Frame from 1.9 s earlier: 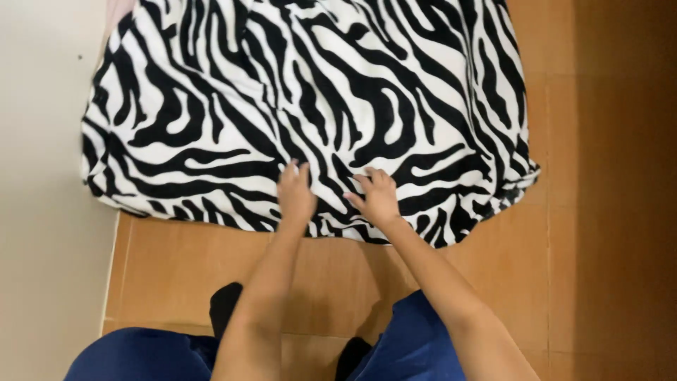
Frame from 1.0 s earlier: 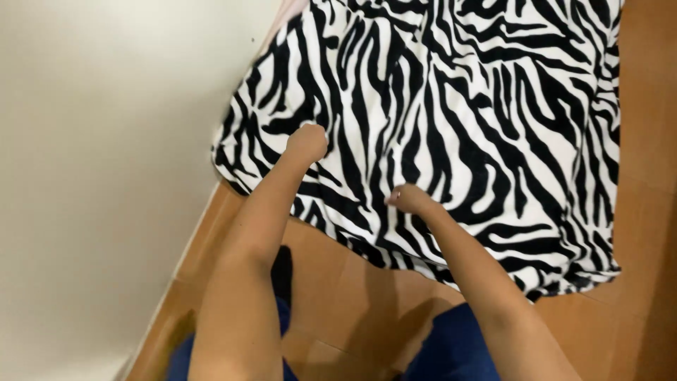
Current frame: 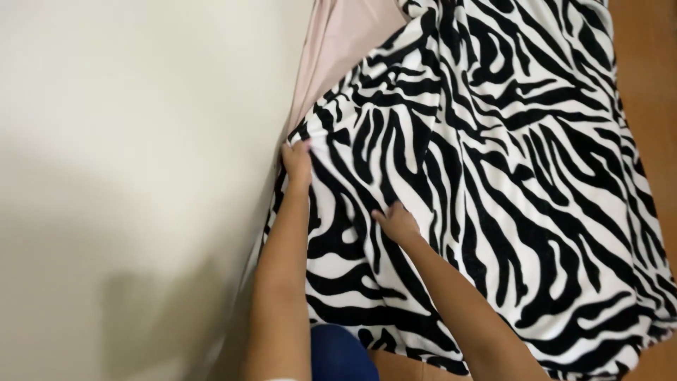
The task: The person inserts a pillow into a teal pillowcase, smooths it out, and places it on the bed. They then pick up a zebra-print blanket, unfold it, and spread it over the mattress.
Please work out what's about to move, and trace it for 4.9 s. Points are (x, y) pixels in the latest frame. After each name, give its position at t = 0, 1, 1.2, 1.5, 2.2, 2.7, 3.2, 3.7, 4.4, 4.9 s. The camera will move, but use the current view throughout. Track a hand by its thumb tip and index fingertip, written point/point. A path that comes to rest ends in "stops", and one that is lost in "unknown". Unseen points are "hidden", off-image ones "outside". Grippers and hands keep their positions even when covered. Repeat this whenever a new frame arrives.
zebra-print blanket: (471, 169) (493, 179) (490, 180) (496, 167) (488, 154) (501, 170) (492, 144) stops
left hand: (300, 140)/(299, 139) (372, 153)/(349, 138) (382, 139)/(363, 127) (379, 118)/(367, 109) (346, 108)/(326, 86) (364, 171)/(349, 167) (656, 187)/(627, 186) unknown
right hand: (369, 216)/(391, 217) (449, 193)/(458, 187) (438, 186)/(444, 178) (419, 160)/(419, 159) (413, 154)/(419, 154) (409, 166)/(414, 161) (543, 215)/(520, 214) outside unknown

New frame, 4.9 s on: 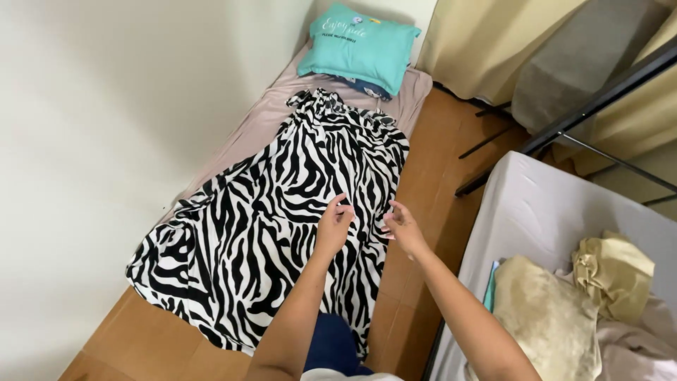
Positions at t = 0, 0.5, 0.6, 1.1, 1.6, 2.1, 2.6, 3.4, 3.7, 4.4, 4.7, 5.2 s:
zebra-print blanket: (286, 228) (286, 228) (286, 228) (286, 228) (286, 228) (286, 228) (286, 228) (300, 221) (298, 214) (286, 170) stops
left hand: (351, 209)/(344, 195) (375, 143)/(369, 135) (383, 131)/(376, 125) (382, 84)/(375, 83) (357, 78)/(349, 78) (326, 78)/(320, 81) (304, 104)/(299, 107) (289, 110)/(284, 113) (281, 115)/(277, 118) (262, 105)/(257, 105) (266, 101)/(259, 101) (257, 103)/(254, 109)
right hand: (386, 219)/(391, 202) (401, 153)/(398, 142) (405, 145)/(401, 135) (386, 104)/(380, 105) (360, 101)/(358, 106) (333, 95)/(335, 101) (310, 112)/(311, 116) (285, 113)/(282, 113) (283, 112)/(281, 111) (272, 67)/(274, 65) (279, 78)/(278, 78) (275, 108)/(269, 108)

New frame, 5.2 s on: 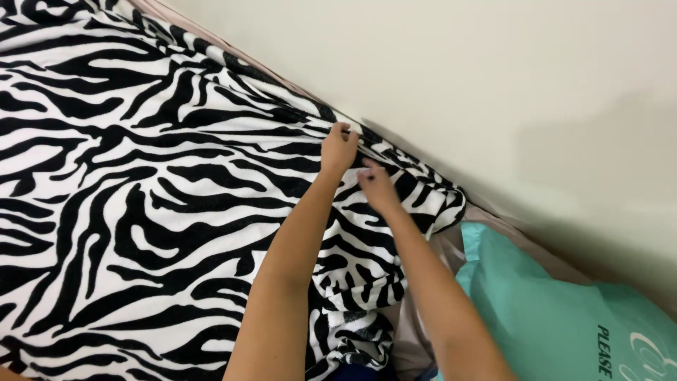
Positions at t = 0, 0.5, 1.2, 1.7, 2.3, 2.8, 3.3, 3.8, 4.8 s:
zebra-print blanket: (169, 196) (171, 197) (142, 238) (116, 252) (25, 323) (67, 308) (74, 328) outside outside
left hand: (357, 135)/(349, 129) (331, 217)/(331, 211) (335, 317)/(324, 293) (311, 342)/(310, 320) outside outside outside outside outside
right hand: (358, 178)/(365, 165) (358, 177)/(370, 157) (399, 276)/(422, 282) (388, 334)/(398, 328) (383, 362)/(393, 340) outside outside outside outside

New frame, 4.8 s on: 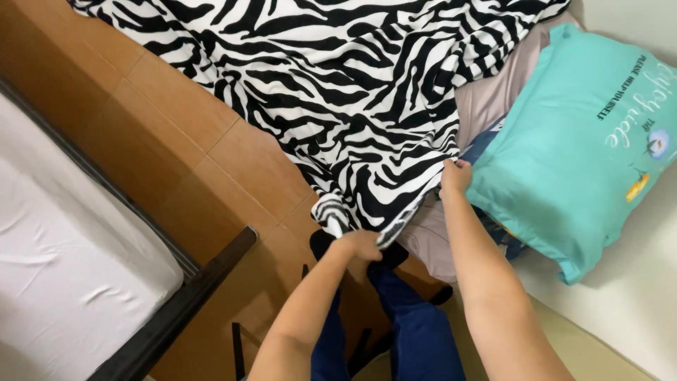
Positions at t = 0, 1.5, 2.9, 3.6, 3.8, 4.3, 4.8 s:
zebra-print blanket: (333, 74) (320, 57) outside outside outside outside (312, 5)
left hand: (379, 255)/(383, 242) (416, 121)/(415, 105) (488, 48)/(489, 51) (446, 30)/(440, 26) (437, 29)/(431, 24) outside (390, 62)/(379, 57)
right hand: (447, 160)/(455, 159) (435, 105)/(438, 101) (528, 10)/(505, 14) outside outside outside (480, 17)/(486, 30)

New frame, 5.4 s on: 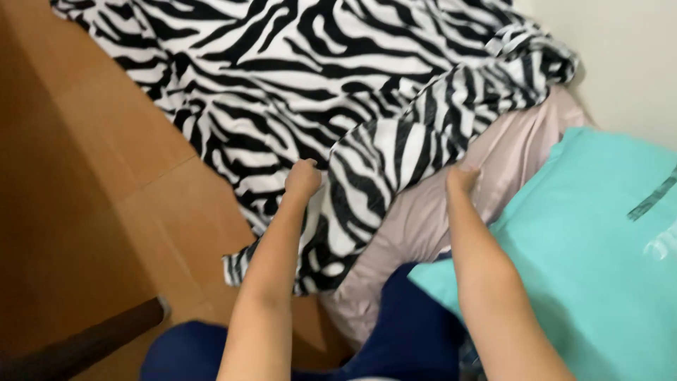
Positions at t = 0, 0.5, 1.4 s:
zebra-print blanket: (323, 90) (325, 121) (293, 92)
left hand: (315, 172)/(316, 162) (274, 171)/(276, 170) (338, 212)/(329, 208)
right hand: (452, 165)/(466, 164) (351, 207)/(351, 205) (324, 232)/(324, 215)

